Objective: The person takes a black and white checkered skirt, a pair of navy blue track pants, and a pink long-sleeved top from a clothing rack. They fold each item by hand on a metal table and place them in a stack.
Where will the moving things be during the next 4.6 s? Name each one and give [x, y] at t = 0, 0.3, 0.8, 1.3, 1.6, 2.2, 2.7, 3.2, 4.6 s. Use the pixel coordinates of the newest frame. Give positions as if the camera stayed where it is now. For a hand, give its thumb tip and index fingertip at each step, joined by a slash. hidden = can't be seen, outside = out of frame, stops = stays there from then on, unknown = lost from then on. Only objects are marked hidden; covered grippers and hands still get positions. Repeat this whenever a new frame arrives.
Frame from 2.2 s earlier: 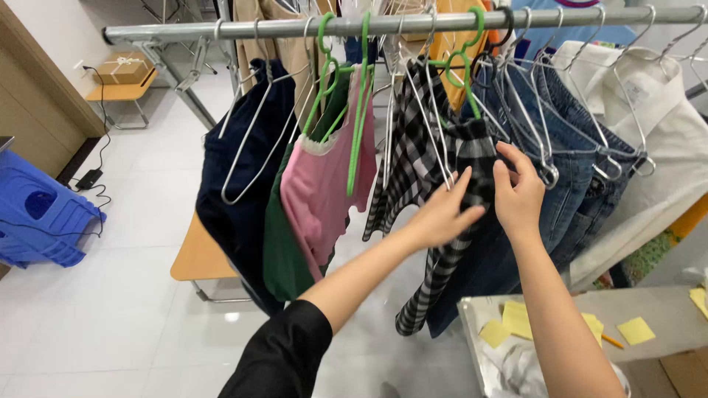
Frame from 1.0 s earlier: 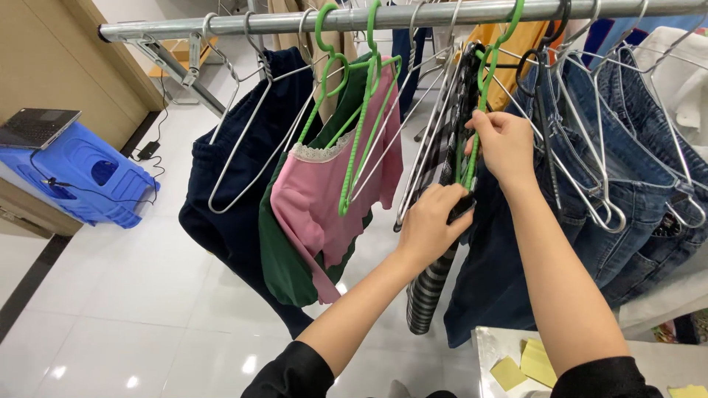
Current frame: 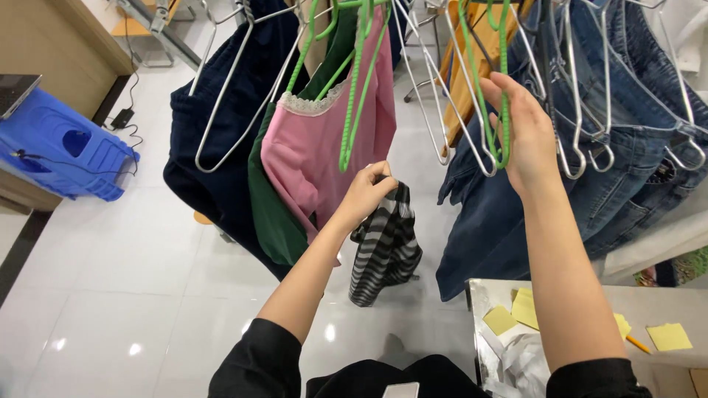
black and white checkered skirt: [384, 243] [347, 297] [231, 372] outside outside outside outside outside outside
green plastic hanger: [487, 83] [488, 105] [488, 105] [488, 105] [488, 105] hidden hidden hidden hidden
left hand: [393, 184]/[377, 185] [352, 218]/[329, 227] [156, 327]/[136, 355] [84, 374]/[28, 390] outside [135, 396]/outside outside outside/[249, 350] outside
right hand: [517, 92]/[493, 78] [455, 210]/[448, 201] [302, 347]/[304, 335] outside/[271, 383] outside outside outside [296, 381]/[302, 368] outside

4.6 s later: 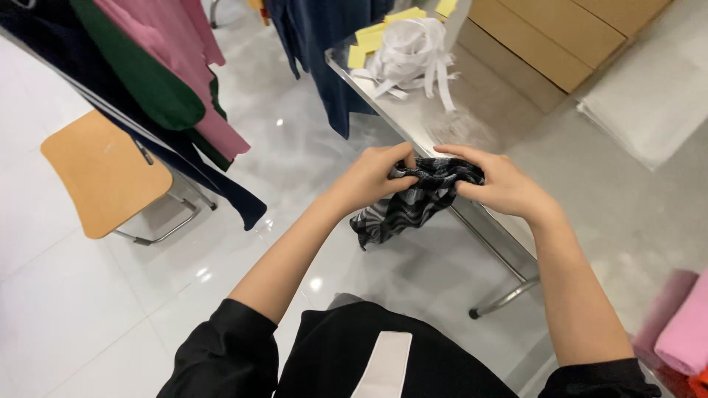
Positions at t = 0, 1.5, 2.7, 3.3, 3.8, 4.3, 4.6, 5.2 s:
black and white checkered skirt: [415, 197] [584, 372] [542, 278] [542, 275] [593, 279] [679, 226] [693, 216] [629, 221]
left hand: [413, 181]/[406, 171] [488, 280]/[486, 278] [442, 241]/[439, 229] [447, 241]/[445, 234] [488, 218]/[472, 215] [544, 182]/[534, 184] [590, 173]/[580, 174] [603, 185]/[595, 176]
right hand: [458, 188]/[437, 149] outside unknown

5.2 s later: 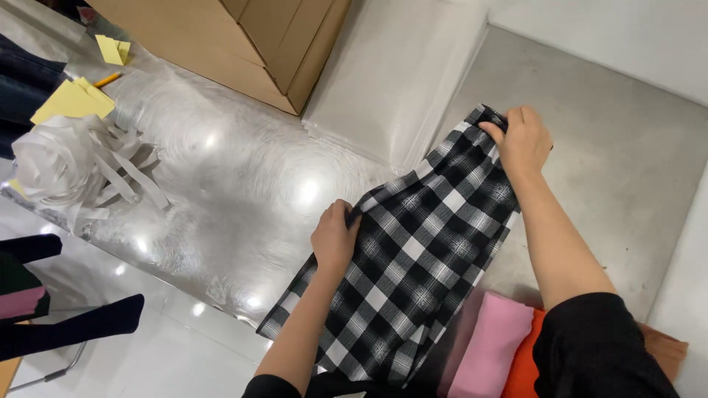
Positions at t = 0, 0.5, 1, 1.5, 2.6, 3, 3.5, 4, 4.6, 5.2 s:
black and white checkered skirt: [404, 249] [413, 242] [409, 255] [408, 254] [404, 283] [406, 297] [402, 297] [389, 296] [375, 305] [380, 309]
left hand: [362, 221]/[349, 216] [388, 248]/[384, 230] [411, 293]/[384, 238] [424, 319]/[408, 254] [425, 220]/[417, 201] [425, 202]/[404, 200] [399, 215]/[394, 199] [383, 214]/[381, 203] [373, 229]/[361, 218] [359, 231]/[366, 231]
right hand: [483, 122]/[508, 119] [489, 141]/[495, 123] [484, 161]/[492, 143] [480, 165]/[496, 152] [458, 213]/[470, 197] [443, 257]/[445, 244] [455, 255]/[464, 230] [455, 254]/[457, 236] [434, 262]/[451, 240] [429, 279]/[429, 264]

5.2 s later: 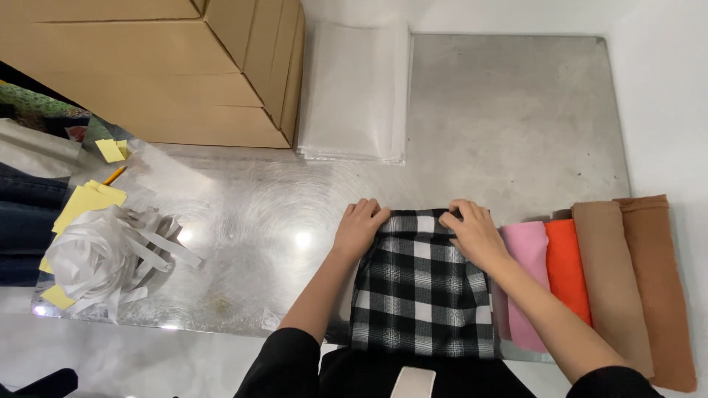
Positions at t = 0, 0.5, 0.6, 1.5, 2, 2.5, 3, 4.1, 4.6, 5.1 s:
black and white checkered skirt: [423, 279] [419, 290] [418, 293] [388, 268] [385, 272] [385, 278] [386, 276] [377, 275] [379, 283] [381, 256]
left hand: [379, 219]/[384, 217] [398, 254]/[391, 224] [392, 260]/[389, 227] [349, 221]/[355, 209] [346, 219]/[348, 202] [348, 230]/[353, 223] [347, 250]/[352, 234] [338, 234]/[342, 227] [343, 242]/[346, 235] [357, 268]/[341, 246]
right hand: [452, 239]/[447, 224] [447, 255]/[447, 228] [446, 257]/[444, 228] [414, 212]/[411, 192] [419, 219]/[405, 198] [413, 245]/[407, 232] [391, 232]/[389, 209] [385, 227]/[382, 201] [378, 245]/[372, 227] [369, 219]/[356, 194]

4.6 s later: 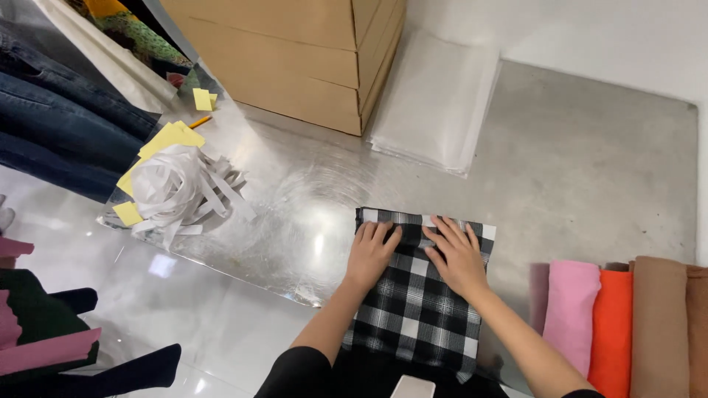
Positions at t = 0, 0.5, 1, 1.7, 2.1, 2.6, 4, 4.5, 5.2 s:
black and white checkered skirt: [418, 282] [423, 257] [418, 256] [418, 259] [416, 269] [411, 253] [302, 199] [272, 185] [263, 184]
left hand: [394, 234]/[398, 228] [400, 263]/[389, 238] [394, 278]/[386, 252] [389, 277]/[390, 242] [396, 302]/[392, 266] [389, 294]/[382, 262] [248, 254]/[246, 231] [213, 221]/[211, 199] [210, 228]/[193, 207]
right hand: [426, 246]/[424, 228] [419, 221]/[413, 194] [423, 259]/[405, 231] [424, 270]/[413, 246] [415, 296]/[411, 273] [417, 275]/[410, 251] [297, 224]/[263, 201] [268, 191]/[230, 170] [253, 197]/[218, 182]

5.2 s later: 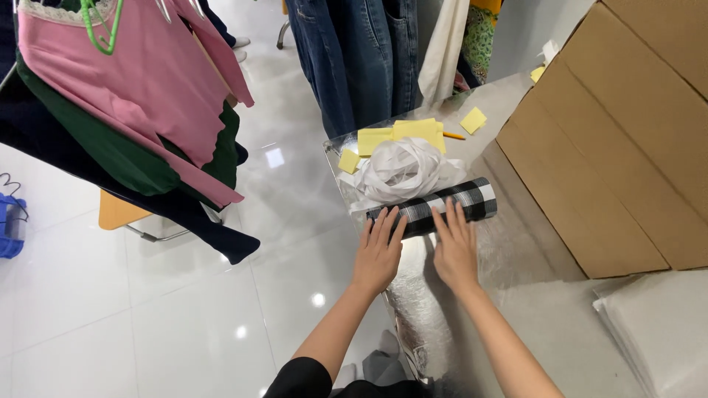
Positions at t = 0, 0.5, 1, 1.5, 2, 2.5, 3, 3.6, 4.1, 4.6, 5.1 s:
black and white checkered skirt: [429, 209] [430, 215] [444, 212] [445, 211] [445, 211] hidden hidden hidden hidden hidden hidden
navy blue track pants: [105, 177] [105, 177] [105, 177] [105, 177] [105, 177] [71, 118] [81, 114] [72, 125] [66, 175] outside [3, 212]
left hand: [397, 240]/[405, 217] [408, 243]/[410, 215] [397, 253]/[404, 224] [83, 175]/[48, 145] outside outside outside outside outside outside outside
right hand: [444, 243]/[433, 208] [428, 244]/[412, 216] [417, 234]/[412, 209] [185, 166]/[162, 140] outside outside outside outside outside outside outside

